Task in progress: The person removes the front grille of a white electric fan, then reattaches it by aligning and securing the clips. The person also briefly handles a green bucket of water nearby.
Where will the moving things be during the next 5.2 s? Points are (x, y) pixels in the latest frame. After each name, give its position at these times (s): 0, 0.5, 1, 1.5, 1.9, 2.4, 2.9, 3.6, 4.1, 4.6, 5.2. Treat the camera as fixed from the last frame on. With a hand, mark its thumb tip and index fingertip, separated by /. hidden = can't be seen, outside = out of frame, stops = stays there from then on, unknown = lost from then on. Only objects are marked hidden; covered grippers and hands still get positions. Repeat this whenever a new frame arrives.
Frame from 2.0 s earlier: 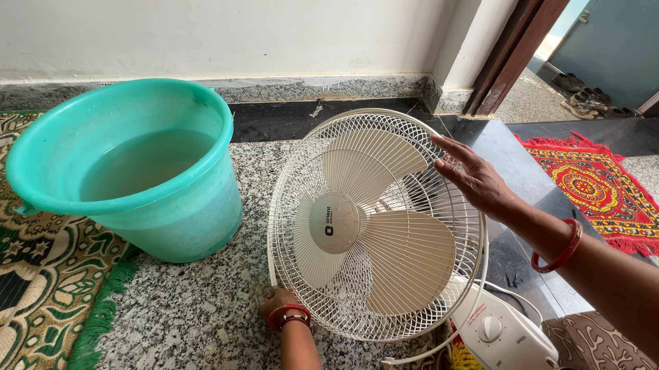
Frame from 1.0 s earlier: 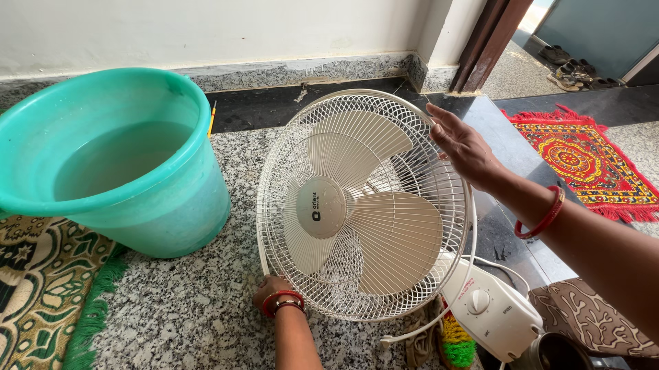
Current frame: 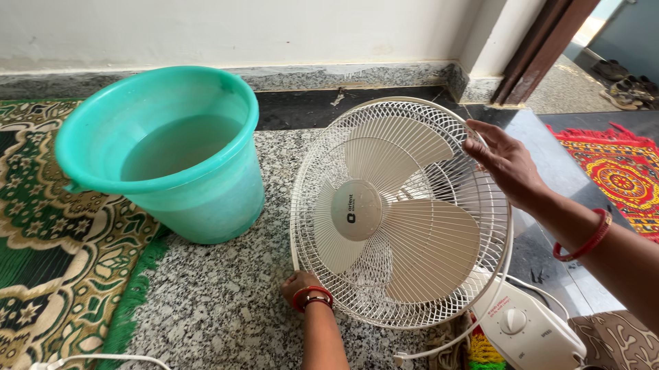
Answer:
left hand: (295, 274)/(306, 275) (298, 274)/(306, 274) (300, 275)/(312, 286) (298, 276)/(305, 288) (297, 274)/(303, 284) (300, 269)/(312, 271) (303, 269)/(308, 272) (307, 275)/(312, 280) (303, 274)/(317, 285) (302, 275)/(316, 286) (306, 280)/(315, 279)
right hand: (468, 146)/(471, 124) (455, 161)/(475, 123) (455, 160)/(473, 122) (453, 157)/(472, 122) (452, 156)/(471, 122) (450, 153)/(454, 126) (453, 155)/(457, 124) (455, 153)/(457, 124) (454, 151)/(459, 117) stops

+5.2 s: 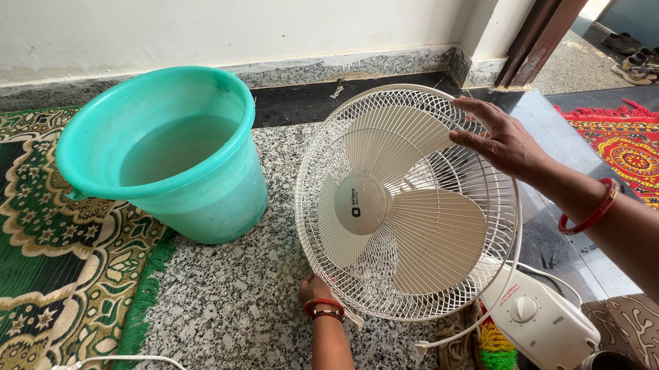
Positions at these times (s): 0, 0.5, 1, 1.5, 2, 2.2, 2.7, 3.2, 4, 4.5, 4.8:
left hand: (312, 276)/(321, 275) (314, 280)/(317, 269) (312, 280)/(316, 268) (317, 276)/(317, 267) (310, 278)/(321, 277) (311, 279)/(318, 275) (312, 282)/(321, 270) (313, 284)/(322, 273) (311, 284)/(314, 267) (310, 281)/(312, 265) (311, 281)/(307, 260)
right hand: (454, 136)/(454, 103) (454, 130)/(458, 102) (459, 118)/(457, 103) (459, 120)/(457, 106) (461, 119)/(458, 104) (461, 119)/(458, 103) (460, 118)/(458, 105) (458, 116)/(457, 108) (448, 134)/(456, 104) (448, 132)/(456, 104) (451, 130)/(458, 103)

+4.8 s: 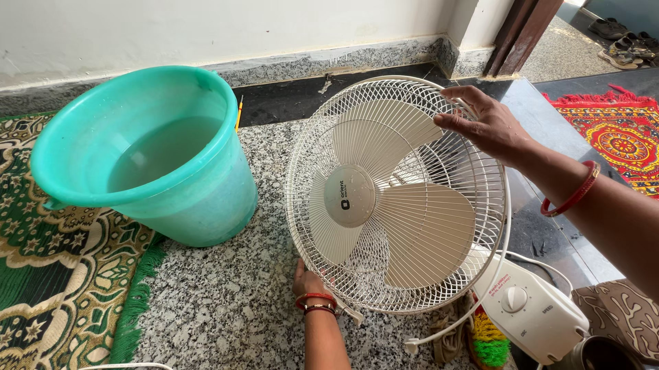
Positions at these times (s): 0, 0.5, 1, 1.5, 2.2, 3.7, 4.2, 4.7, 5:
left hand: (305, 279)/(301, 258) (313, 270)/(300, 256) (310, 274)/(302, 261) (310, 273)/(307, 260) (304, 272)/(303, 261) (296, 273)/(299, 265) (295, 270)/(300, 267) (296, 265)/(300, 265) (303, 267)/(305, 269)

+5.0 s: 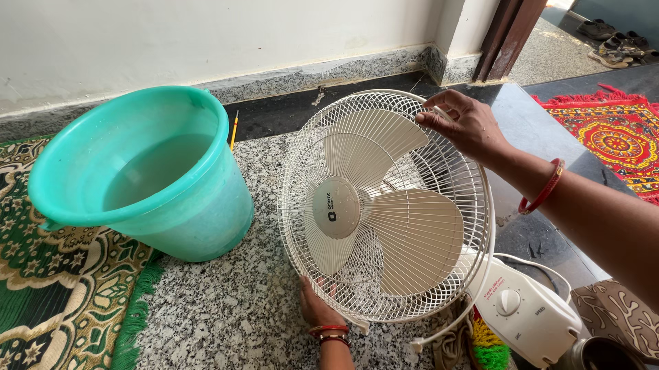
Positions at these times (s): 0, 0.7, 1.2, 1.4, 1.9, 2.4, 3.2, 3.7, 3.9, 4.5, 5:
white electric fan with wire grille: (383, 207) (384, 205) (384, 205) (384, 206) (381, 201) (376, 202) (366, 196) (375, 207) stops
white plastic grille rim ring: (493, 229) (493, 227) (500, 226) (499, 227) (493, 222) (491, 238) (485, 242) (493, 257) (494, 254) (507, 247) (511, 248)
left hand: (300, 278)/(302, 281) (299, 276)/(304, 276) (302, 275)/(304, 279) (301, 276)/(304, 279) (300, 274)/(304, 281) (298, 273)/(302, 274) (292, 264)/(297, 270) (300, 265)/(306, 268) stops
right hand: (419, 121)/(429, 111) (425, 115)/(429, 110) (429, 116)/(432, 112) (431, 114)/(434, 113) (442, 108)/(431, 102) (445, 113)/(436, 105) (474, 145)/(471, 132) (471, 141)/(468, 139) (470, 142)/(465, 140) (473, 142)/(475, 122) (474, 146)/(474, 132)

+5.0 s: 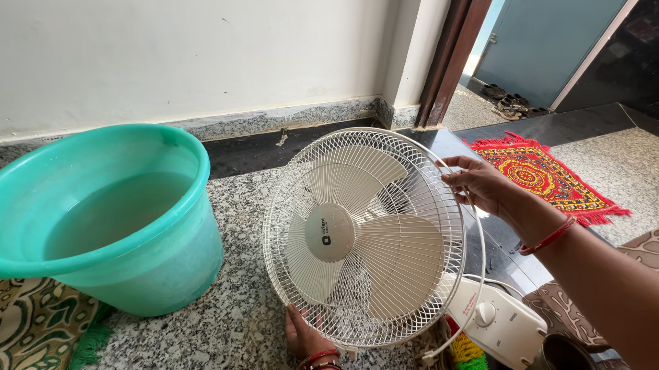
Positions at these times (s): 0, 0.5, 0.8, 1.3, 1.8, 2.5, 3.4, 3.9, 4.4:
white plastic grille rim ring: (484, 261) (484, 269) (471, 268) (459, 266) (462, 261) (456, 269) (452, 264) stops
left hand: (288, 305)/(292, 308) (288, 303)/(290, 307) (289, 303)/(290, 307) (288, 297)/(296, 309) (287, 299)/(305, 318) (306, 299)/(303, 301) (308, 301)/(310, 311) (309, 301)/(310, 316) (315, 317)/(341, 332)
right hand: (441, 176)/(438, 165) (445, 178)/(438, 174) (451, 187)/(446, 180) (458, 219)/(457, 207) (458, 261)/(457, 259) (430, 316)/(432, 319) (381, 341)/(384, 348) (374, 344)/(376, 347) (373, 348)/(373, 348)

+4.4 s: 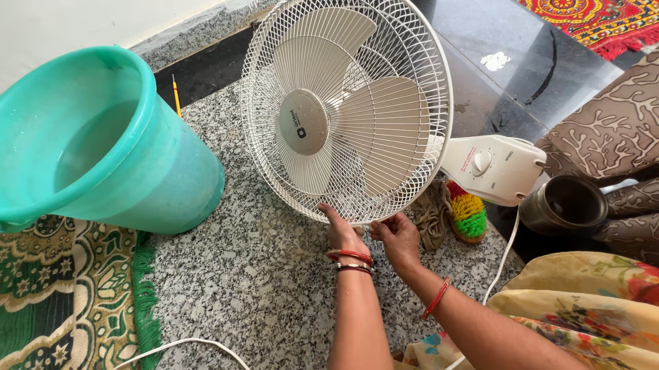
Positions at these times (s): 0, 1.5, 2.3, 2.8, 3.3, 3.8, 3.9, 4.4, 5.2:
white electric fan with wire grille: (346, 111) (339, 118) (333, 117) (343, 116) (357, 108) (354, 103) (354, 101) (350, 103) (349, 108)
white plastic grille rim ring: (450, 123) (434, 128) (426, 110) (443, 122) (461, 87) (462, 94) (464, 88) (459, 100) (450, 113)
left hand: (318, 207)/(348, 216) (378, 218)/(368, 226) (375, 218)/(372, 226) (380, 219)/(376, 226) (388, 216)/(385, 223) (388, 213)/(386, 218) (390, 213)/(388, 220) (389, 211)/(355, 219) (382, 213)/(374, 223)
right hand: (376, 222)/(376, 222) (384, 226)/(378, 218) (460, 103)/(475, 85) (424, 24)/(437, 12) outside outside outside (410, 212)/(408, 205) (396, 209)/(374, 215)

